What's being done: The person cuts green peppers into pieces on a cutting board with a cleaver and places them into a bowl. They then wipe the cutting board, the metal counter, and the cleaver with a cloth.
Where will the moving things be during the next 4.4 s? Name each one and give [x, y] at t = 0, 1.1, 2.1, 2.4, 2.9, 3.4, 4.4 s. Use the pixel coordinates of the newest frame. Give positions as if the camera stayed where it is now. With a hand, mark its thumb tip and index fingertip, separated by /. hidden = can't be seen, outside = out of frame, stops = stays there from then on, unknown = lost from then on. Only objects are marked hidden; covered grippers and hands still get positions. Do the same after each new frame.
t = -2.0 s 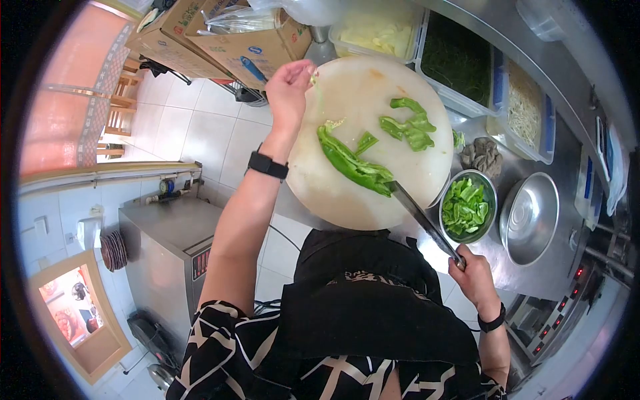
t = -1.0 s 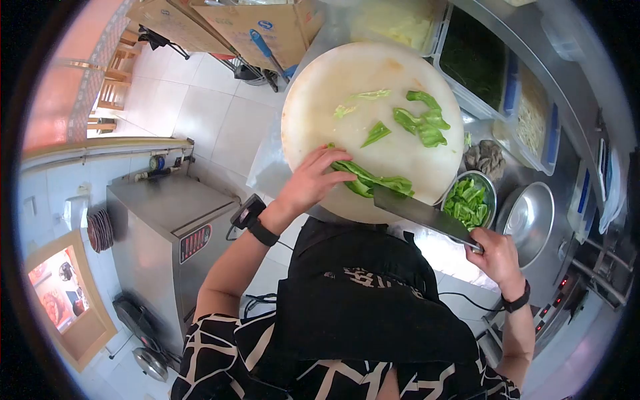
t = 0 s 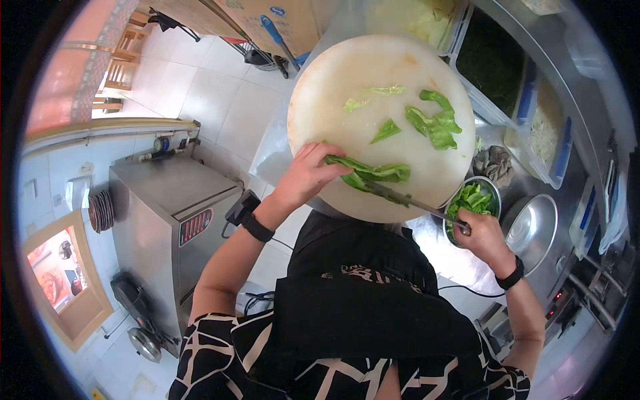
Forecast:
cleaver with wooden handle: [415, 203] [420, 189] [407, 191] [381, 184] [368, 209] [373, 213] [485, 181]
long green pepper: [368, 173] [383, 186] [376, 180] [372, 183] [366, 182] [382, 172] hidden
pile of cut green pepper pieces: [435, 120] [435, 120] [435, 120] [435, 120] [435, 120] [435, 120] [421, 157]
left hand: [332, 177]/[349, 171] [359, 220]/[365, 207] [354, 206]/[358, 196] [359, 206]/[363, 193] [343, 202]/[350, 194] [356, 199]/[356, 193] [412, 144]/[421, 136]
right hand: [456, 229]/[464, 222] [431, 252]/[440, 245] [430, 248]/[439, 244] [408, 233]/[418, 229] [411, 251]/[422, 244] [410, 259]/[421, 253] [478, 222]/[477, 224]

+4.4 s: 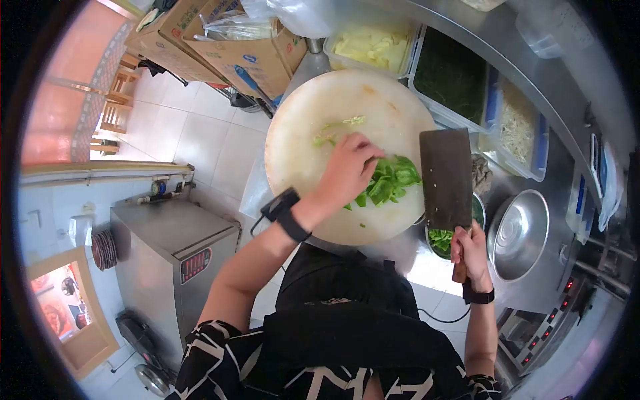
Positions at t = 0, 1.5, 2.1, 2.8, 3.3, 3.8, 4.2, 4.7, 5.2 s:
cleaver with wooden handle: [447, 188] [458, 266] [529, 295] [509, 288] stops
pile of cut green pepper pieces: [392, 178] [470, 236] [458, 227] [458, 227] hidden hidden hidden hidden hidden
small steel bowl of green peppers: [452, 232] [452, 232] [452, 232] [452, 232] [463, 239] [591, 177] [590, 133] stops
gray-brown cloth: [480, 174] [480, 174] [480, 174] [480, 174] [480, 174] [480, 174] [480, 174] [472, 182] [327, 94]
left hand: [374, 167]/[381, 158] [473, 249]/[480, 226] [406, 164]/[425, 149] [460, 239]/[466, 233] [415, 225]/[424, 216] [415, 246]/[438, 227] [397, 207]/[409, 181] [326, 157]/[317, 133] [310, 195]/[307, 177]
right hand: [455, 230]/[454, 231] [451, 282]/[448, 284] [511, 308]/[510, 309] [472, 273]/[473, 266] [477, 262]/[471, 257] [589, 217]/[586, 216] [581, 173]/[578, 165] [476, 183]/[480, 173] [315, 92]/[311, 79]

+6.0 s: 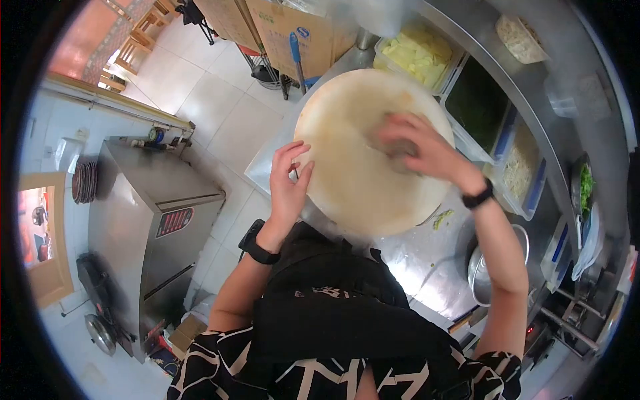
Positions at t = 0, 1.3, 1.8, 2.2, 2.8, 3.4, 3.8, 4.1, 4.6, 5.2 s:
large empty steel bowl: [492, 266] [492, 266] [492, 266] [492, 266] [501, 266] [476, 352] [403, 395] outside outside outside
gray-brown cloth: [398, 145] [435, 226] [413, 236] [392, 243] [421, 249] [452, 275] [488, 304] [478, 368] outside outside
ring-shaped green pepper top: hidden hidden hidden [415, 259] [433, 262] stops
left hand: [308, 165]/[308, 147] [389, 217]/[421, 205] [375, 226]/[406, 207] [356, 249]/[368, 244] [417, 265]/[430, 255] [463, 274]/[464, 266] [489, 314]/[495, 302] [480, 377]/[485, 369] outside outside
right hand: [402, 160]/[387, 140] [431, 236]/[427, 222] [406, 241]/[400, 232] [380, 256]/[373, 247] [484, 294]/[474, 288] [442, 374]/[444, 369] [379, 393]/[380, 390] outside outside outside

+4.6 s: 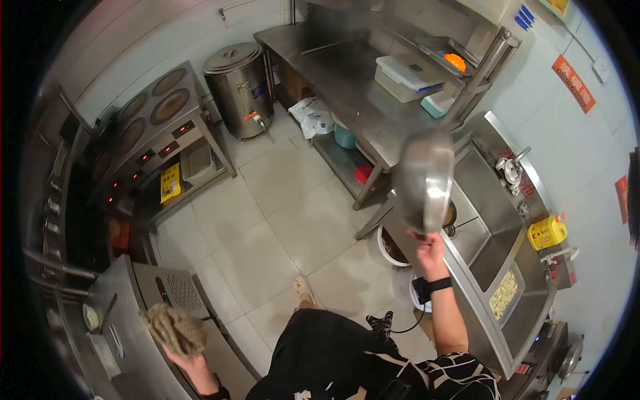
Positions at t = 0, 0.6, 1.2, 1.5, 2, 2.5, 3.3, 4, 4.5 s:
large empty steel bowl: [424, 182] [485, 194] [495, 197] [447, 151] [417, 106] hidden hidden hidden hidden
gray-brown cloth: [175, 330] [324, 112] [454, 164] [368, 103] [382, 77] [425, 215] outside outside outside
left hand: [158, 333]/[158, 316] [322, 100]/[320, 98] [451, 154]/[454, 154] [365, 88]/[373, 95] [376, 65]/[385, 74] [452, 185]/[443, 221] outside outside outside
right hand: [426, 232]/[424, 230] [467, 235]/[459, 226] [477, 243]/[472, 238] [440, 207]/[440, 208] [416, 160]/[413, 165] [347, 355]/[355, 353] outside outside outside

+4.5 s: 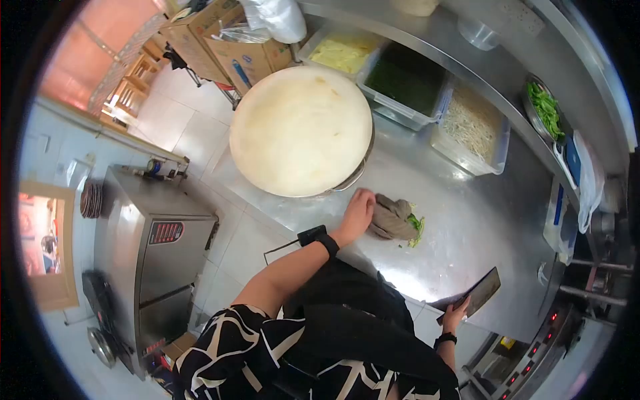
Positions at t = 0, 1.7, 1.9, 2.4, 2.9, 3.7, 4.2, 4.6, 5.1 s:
cleaver with wooden handle: [478, 293] [478, 292] [478, 293] [490, 281] [462, 269] [431, 273] [417, 260] [431, 276] [430, 281]
gray-brown cloth: [391, 217] [397, 202] [393, 204] [424, 166] [419, 200] [402, 225] [390, 217] [397, 225] [438, 257]
ring-shaped green pepper top: [414, 223] [414, 223] [414, 223] [414, 223] [414, 223] [408, 247] [408, 266] [421, 277] [425, 286]
pale pepper pith strips: [418, 234] [418, 234] [418, 234] [418, 234] [418, 234] [423, 248] [428, 256] [441, 274] [442, 278]
left hand: [382, 219]/[381, 198] [368, 221]/[370, 198] [383, 221]/[386, 199] [430, 175]/[431, 154] [420, 209]/[427, 199] [398, 236]/[396, 224] [384, 220]/[384, 201] [393, 242]/[395, 230] [430, 262]/[428, 253]
right hand: [451, 307]/[472, 296] [450, 306]/[471, 295] [451, 308]/[471, 295] [470, 306]/[479, 298] [452, 297]/[452, 295] [419, 297]/[415, 300] [408, 288]/[405, 288] [417, 299]/[413, 303] [413, 302]/[410, 303]

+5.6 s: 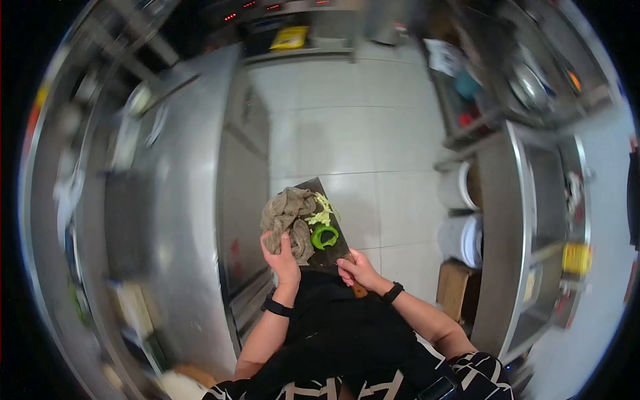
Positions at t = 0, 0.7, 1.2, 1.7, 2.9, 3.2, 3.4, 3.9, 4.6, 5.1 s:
cleaver with wooden handle: [322, 235] [309, 239] [338, 223] [427, 247] [409, 373] [326, 397] [296, 399] [244, 396] [197, 398] [166, 363]
gray-brown cloth: [289, 220] [281, 204] [310, 204] [417, 110] [464, 251] [413, 327] [419, 347] [441, 365] outside outside
ring-shaped green pepper top: [324, 237] [307, 244] hidden hidden hidden hidden hidden hidden hidden hidden
pale pepper pith strips: [322, 211] [324, 235] hidden hidden hidden hidden hidden hidden hidden hidden
left hand: [282, 234]/[274, 232] [276, 203]/[277, 196] [307, 210]/[312, 202] [409, 123]/[414, 110] [470, 244]/[487, 250] [391, 320]/[414, 329] [391, 336]/[408, 352] [441, 369]/[450, 369] outside [210, 396]/[208, 399]
right hand: [336, 261]/[336, 261] [302, 262]/[298, 269] [332, 235]/[331, 240] [401, 316]/[406, 300] [342, 395]/[369, 384] [284, 386]/[305, 395] [266, 384]/[280, 393] [233, 382]/[237, 389] [200, 399]/[194, 396] [171, 371]/[165, 362]

